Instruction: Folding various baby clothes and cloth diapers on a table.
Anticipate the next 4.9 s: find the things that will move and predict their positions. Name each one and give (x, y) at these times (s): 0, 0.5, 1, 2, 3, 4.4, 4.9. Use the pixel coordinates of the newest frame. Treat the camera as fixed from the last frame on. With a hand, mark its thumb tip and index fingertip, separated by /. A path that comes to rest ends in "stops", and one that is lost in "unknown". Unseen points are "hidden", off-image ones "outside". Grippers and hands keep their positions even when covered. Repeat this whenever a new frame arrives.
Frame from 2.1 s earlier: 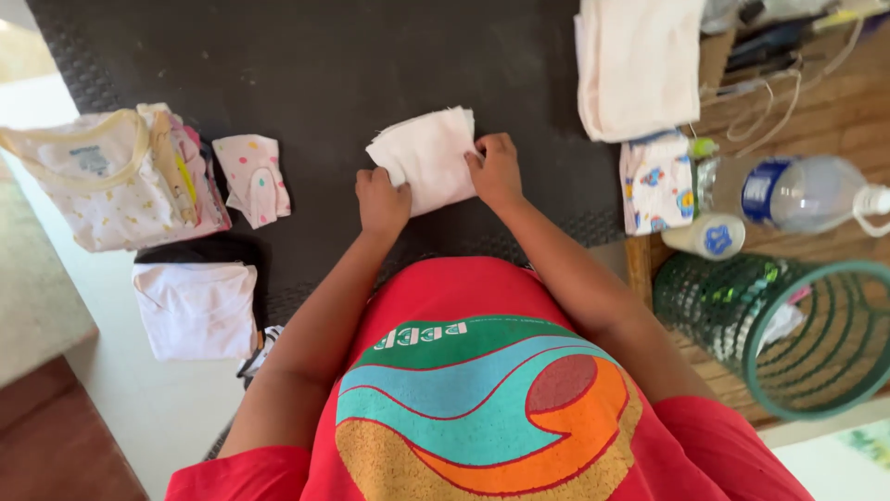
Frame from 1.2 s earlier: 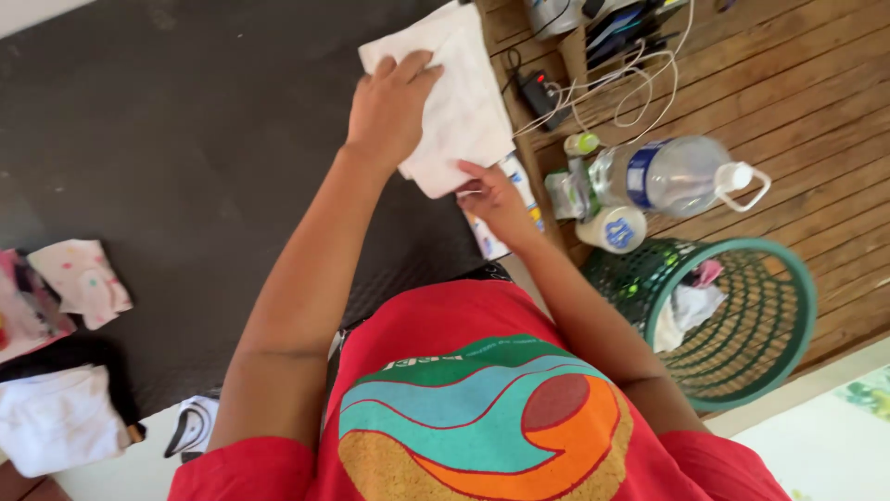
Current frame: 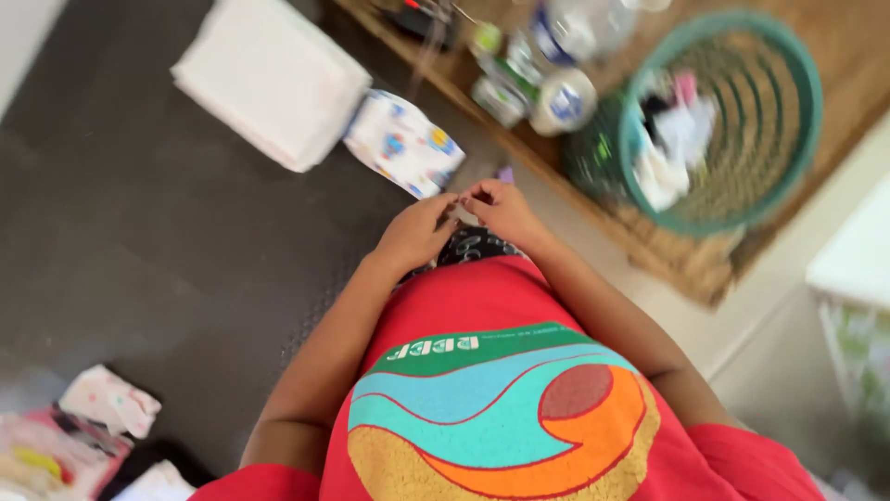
white cloth diaper: (659, 175) (659, 175) (517, 202) (378, 338) outside outside outside
left hand: (454, 225)/(456, 202) (481, 244)/(483, 223) (496, 223)/(498, 209) (332, 350)/(342, 308) outside outside outside
right hand: (465, 205)/(465, 205) (489, 231)/(488, 230) (534, 227)/(535, 215) (438, 336)/(422, 320) (194, 467)/(182, 454) outside outside

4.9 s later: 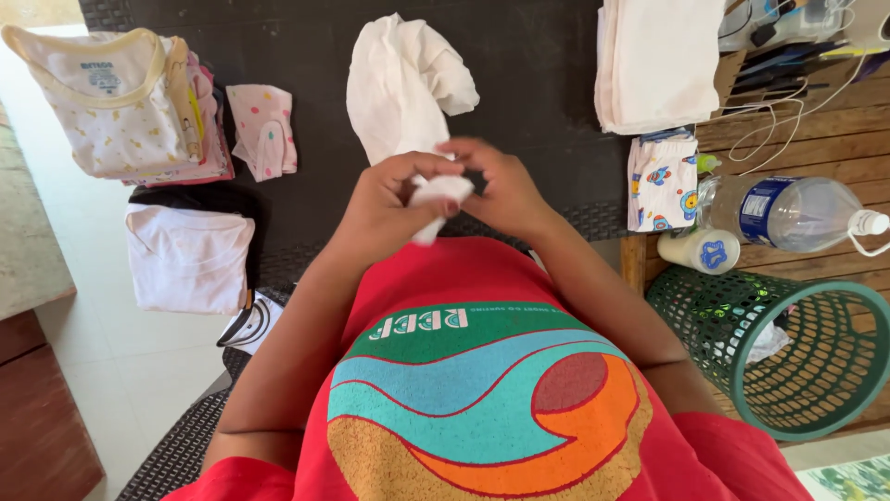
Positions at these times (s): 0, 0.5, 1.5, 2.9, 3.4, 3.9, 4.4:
white cloth diaper: (406, 104) (435, 137) (443, 133) (433, 125) (443, 187) (420, 127) (446, 96)
left hand: (445, 200)/(448, 165) (363, 165)/(354, 136) (449, 185)/(453, 144) (436, 154)/(433, 144) (427, 166)/(423, 143) (282, 47)/(270, 22) outside
right hand: (449, 187)/(449, 141) (506, 161)/(498, 140) (481, 182)/(469, 157) (448, 196)/(447, 177) (459, 197)/(450, 171) (540, 156)/(534, 135) (560, 163)/(592, 175)

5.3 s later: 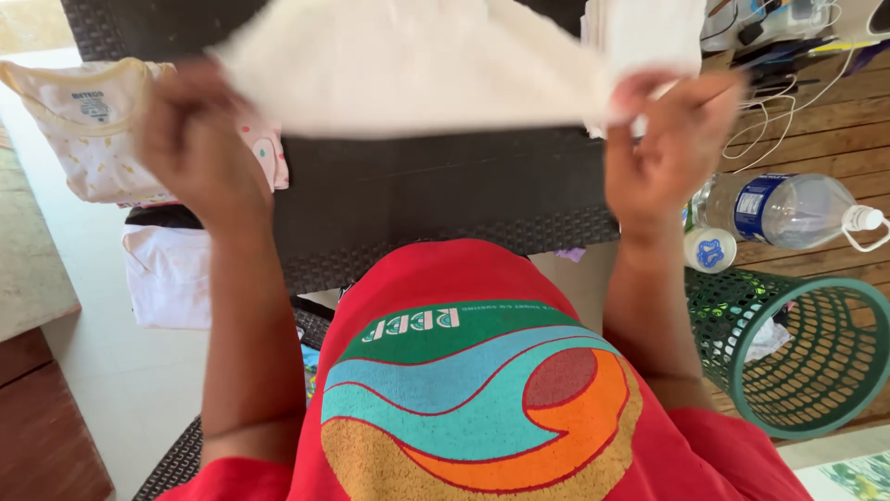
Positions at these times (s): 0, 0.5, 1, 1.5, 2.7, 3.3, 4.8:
white cloth diaper: (410, 67) (437, 110) (457, 34) (437, 109) (440, 124) (438, 109) (439, 117)
left hand: (231, 105)/(223, 96) (343, 173)/(344, 165) (294, 68)/(267, 26) (362, 215)/(366, 209) (358, 33)/(353, 31) (367, 38)/(364, 30) (357, 71)/(344, 54)
right hand: (616, 107)/(616, 101) (562, 159)/(555, 143) (638, 61)/(651, 49) (537, 186)/(532, 179) (514, 33)/(526, 24) (490, 63)/(504, 57) (464, 73)/(474, 29)

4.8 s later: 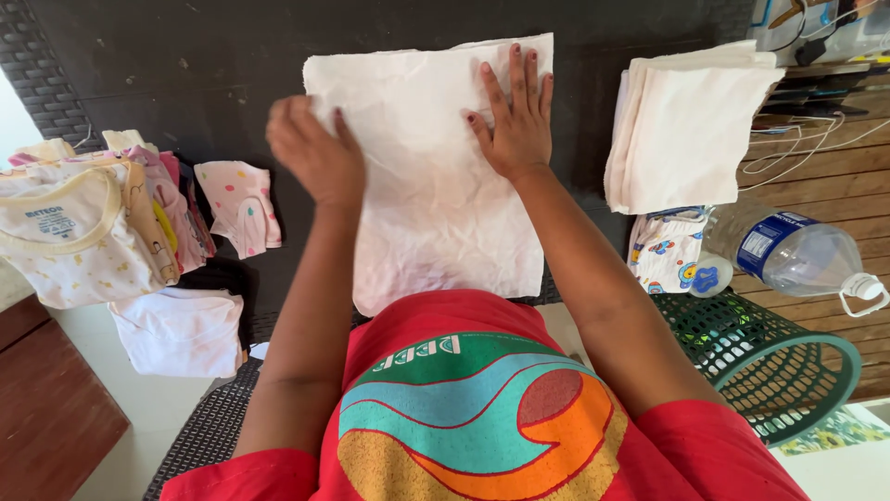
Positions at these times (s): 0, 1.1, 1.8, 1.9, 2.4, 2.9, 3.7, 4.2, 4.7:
white cloth diaper: (438, 174) (442, 206) (443, 191) (446, 182) (439, 161) (442, 153) (443, 148) (443, 148) (452, 154)
left hand: (341, 120)/(323, 106) (372, 305)/(380, 294) (352, 270)/(348, 269) (346, 238)/(346, 235) (342, 165)/(334, 166) (336, 174)/(325, 169) (352, 188)/(344, 151) (380, 186)/(360, 140) (415, 197)/(375, 147)
right hand: (469, 114)/(483, 64) (551, 297)/(541, 290) (565, 226)/(563, 218) (571, 197)/(571, 188) (546, 153)/(549, 116) (547, 138)/(569, 94) (545, 127)/(572, 95) (505, 151)/(531, 116) (516, 174)/(538, 130)

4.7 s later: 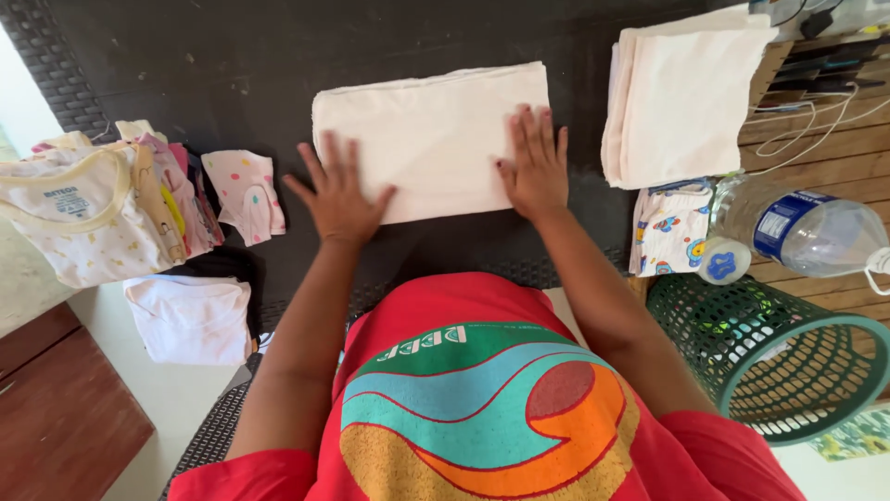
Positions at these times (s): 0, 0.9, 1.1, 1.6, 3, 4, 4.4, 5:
white cloth diaper: (431, 143) (361, 177) (355, 179) (352, 169) (620, 100) (579, 92) stops
left hand: (397, 187)/(356, 140) (296, 173)/(327, 159) (326, 197)/(306, 166) (306, 203)/(272, 176) (586, 166)/(601, 93) (623, 122)/(617, 76) (634, 170)/(625, 127) (616, 314)/(620, 293)
right hand: (497, 163)/(514, 117) (345, 273)/(328, 223) (373, 266)/(355, 227) (402, 203)/(422, 180) (671, 181)/(705, 114) (636, 126)/(673, 73) (665, 182)/(712, 140) (658, 341)/(664, 328)

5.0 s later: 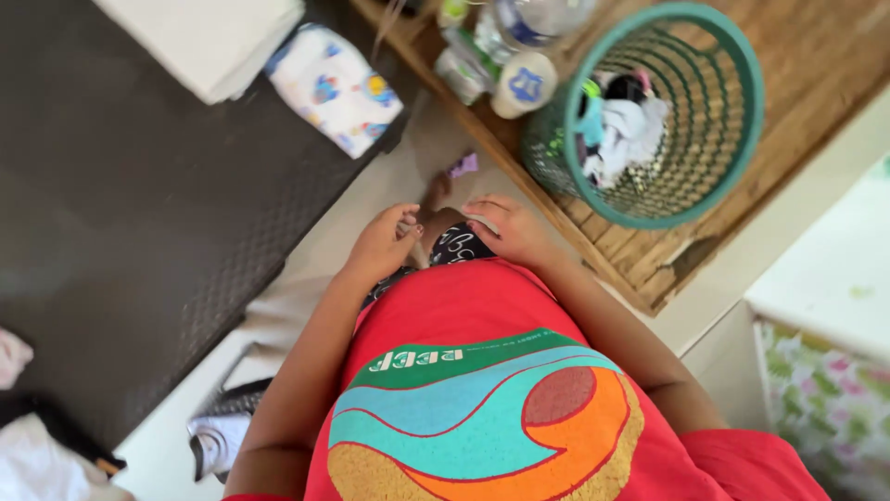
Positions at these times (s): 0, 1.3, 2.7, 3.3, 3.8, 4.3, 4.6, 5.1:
white patterned baby pants with mint cuffs: (624, 135) (576, 109) (249, 481) (85, 381) (1, 403) (12, 376) outside outside
left hand: (419, 232)/(416, 209) (540, 160)/(531, 149) (277, 415)/(286, 417) (192, 380)/(160, 367) (7, 403)/(20, 393) (21, 364)/(52, 370) (3, 385)/(14, 392) (59, 363)/(88, 338)
right hand: (471, 227)/(466, 212) (569, 129)/(576, 117) (315, 345)/(302, 347) (168, 345)/(157, 344) (61, 354)/(48, 334) (40, 337)/(25, 319) (69, 397)/(41, 354) (63, 404)/(32, 369)

